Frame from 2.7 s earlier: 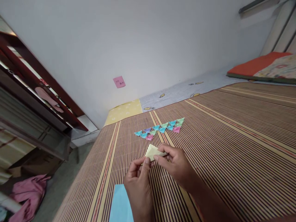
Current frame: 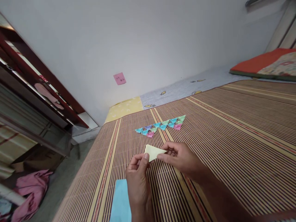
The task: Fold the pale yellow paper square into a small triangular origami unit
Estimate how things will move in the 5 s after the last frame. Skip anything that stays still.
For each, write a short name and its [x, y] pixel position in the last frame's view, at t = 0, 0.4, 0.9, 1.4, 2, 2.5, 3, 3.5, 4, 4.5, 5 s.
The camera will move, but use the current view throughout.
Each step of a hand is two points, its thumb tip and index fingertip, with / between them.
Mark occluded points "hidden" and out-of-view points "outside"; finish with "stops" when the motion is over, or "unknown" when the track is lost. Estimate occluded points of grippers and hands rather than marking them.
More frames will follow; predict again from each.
pale yellow folded paper: [154, 153] [154, 153] [165, 154] [164, 153] [160, 156] [154, 156] [157, 155] [158, 154] [161, 153] [161, 152] [162, 155]
left hand: [149, 154]/[146, 156] [149, 154]/[148, 158] [161, 155]/[159, 158] [159, 156]/[159, 159] [161, 156]/[161, 160] [154, 158]/[154, 160] [157, 156]/[159, 158] [154, 162]/[158, 159] [156, 163]/[161, 159] stops
right hand: [158, 155]/[159, 157] [165, 148]/[168, 156] [162, 145]/[165, 152] [164, 143]/[165, 151] [160, 146]/[159, 151] [162, 152]/[161, 154] [161, 150]/[160, 156] [166, 152]/[164, 155] [174, 147]/[165, 149] [172, 148]/[164, 151] [174, 146]/[164, 146]

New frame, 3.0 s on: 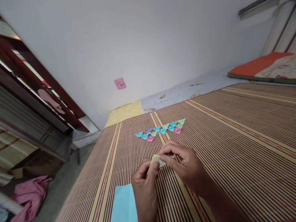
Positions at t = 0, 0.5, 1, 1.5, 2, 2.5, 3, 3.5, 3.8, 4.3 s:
left hand: [157, 161]/[159, 163] [154, 168]/[157, 165] [156, 169]/[161, 164] stops
right hand: [161, 155]/[160, 161] [165, 157]/[163, 161] [173, 152]/[164, 154] [172, 153]/[164, 156] [174, 151]/[163, 151] [174, 153]/[166, 160] [171, 163]/[162, 167] [174, 158]/[167, 163] [172, 159]/[166, 164] [170, 159]/[165, 163]

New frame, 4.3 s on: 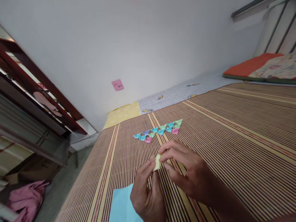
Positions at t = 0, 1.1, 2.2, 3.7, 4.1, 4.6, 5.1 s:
pale yellow folded paper: [158, 162] [160, 163] [157, 165] [164, 166] [156, 160] [158, 158] [167, 164]
left hand: [154, 170]/[156, 164] [156, 171]/[158, 164] [154, 164]/[154, 166] [158, 164]/[157, 169] [151, 162]/[150, 166] [154, 161]/[154, 166] [160, 163]/[161, 168]
right hand: [166, 161]/[161, 166] [165, 165]/[159, 170] [161, 157]/[163, 163] [161, 158]/[174, 167] [163, 177]/[176, 179] [163, 157]/[164, 164] [166, 146]/[170, 155]

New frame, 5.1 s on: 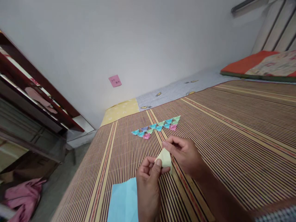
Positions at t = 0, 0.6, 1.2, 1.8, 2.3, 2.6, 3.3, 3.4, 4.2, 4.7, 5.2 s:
pale yellow folded paper: [165, 159] [154, 158] [157, 156] [158, 160] [154, 164] [152, 162] [143, 157] [144, 157] [144, 156] [151, 160] [155, 166]
left hand: [159, 158]/[160, 162] [148, 158]/[148, 156] [150, 156]/[149, 157] [150, 155]/[154, 155] [149, 156]/[152, 150] [150, 158]/[145, 152] [141, 155]/[138, 148] [142, 156]/[139, 148] [143, 155]/[144, 149] [151, 157]/[155, 152] [155, 160]/[163, 156]
right hand: [164, 141]/[168, 150] [156, 150]/[158, 154] [158, 157]/[154, 154] [158, 158]/[148, 157] [154, 155]/[146, 157] [154, 160]/[141, 151] [149, 157]/[154, 163] [149, 157]/[154, 163] [150, 160]/[155, 163] [155, 152]/[154, 156] [155, 158]/[155, 164]

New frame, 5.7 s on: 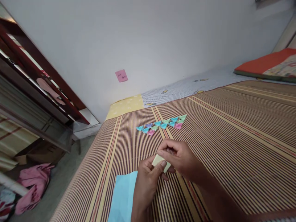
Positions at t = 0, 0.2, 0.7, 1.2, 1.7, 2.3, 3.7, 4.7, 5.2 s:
pale yellow folded paper: [161, 163] [164, 157] [167, 155] [166, 165] [156, 157] [152, 154] [155, 151] [156, 152] [151, 155]
left hand: [167, 159]/[173, 160] [170, 159]/[175, 160] [169, 157]/[181, 166] [159, 157]/[164, 164] [155, 153]/[152, 158] [147, 151]/[148, 156] [151, 155]/[154, 155] [154, 153]/[157, 155] [153, 154]/[150, 151]
right hand: [159, 152]/[161, 157] [162, 145]/[164, 150] [165, 142]/[167, 147] [159, 151]/[162, 155] [158, 151]/[162, 156] [158, 155]/[163, 162] [160, 153]/[160, 151] [164, 149]/[159, 150] [159, 154]/[153, 156]

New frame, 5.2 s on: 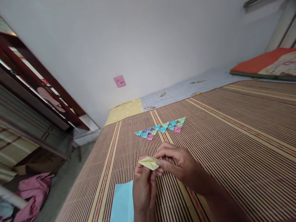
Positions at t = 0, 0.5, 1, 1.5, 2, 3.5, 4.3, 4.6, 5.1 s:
pale yellow folded paper: [150, 163] [150, 156] [153, 155] [152, 158] [154, 161] [156, 164] [158, 166] [155, 166] [158, 166]
left hand: [152, 162]/[149, 159] [138, 159]/[136, 149] [158, 166]/[151, 156] [149, 164]/[151, 166] [150, 162]/[149, 164] [151, 161]/[151, 162] [156, 163]/[154, 167] [152, 161]/[150, 166] [154, 162]/[153, 167]
right hand: [157, 161]/[151, 164] [160, 153]/[150, 152] [163, 154]/[158, 154] [158, 160]/[158, 162] [157, 159]/[162, 165] [160, 159]/[162, 163] [162, 162]/[160, 160] [162, 156]/[160, 157] [162, 159]/[164, 165]

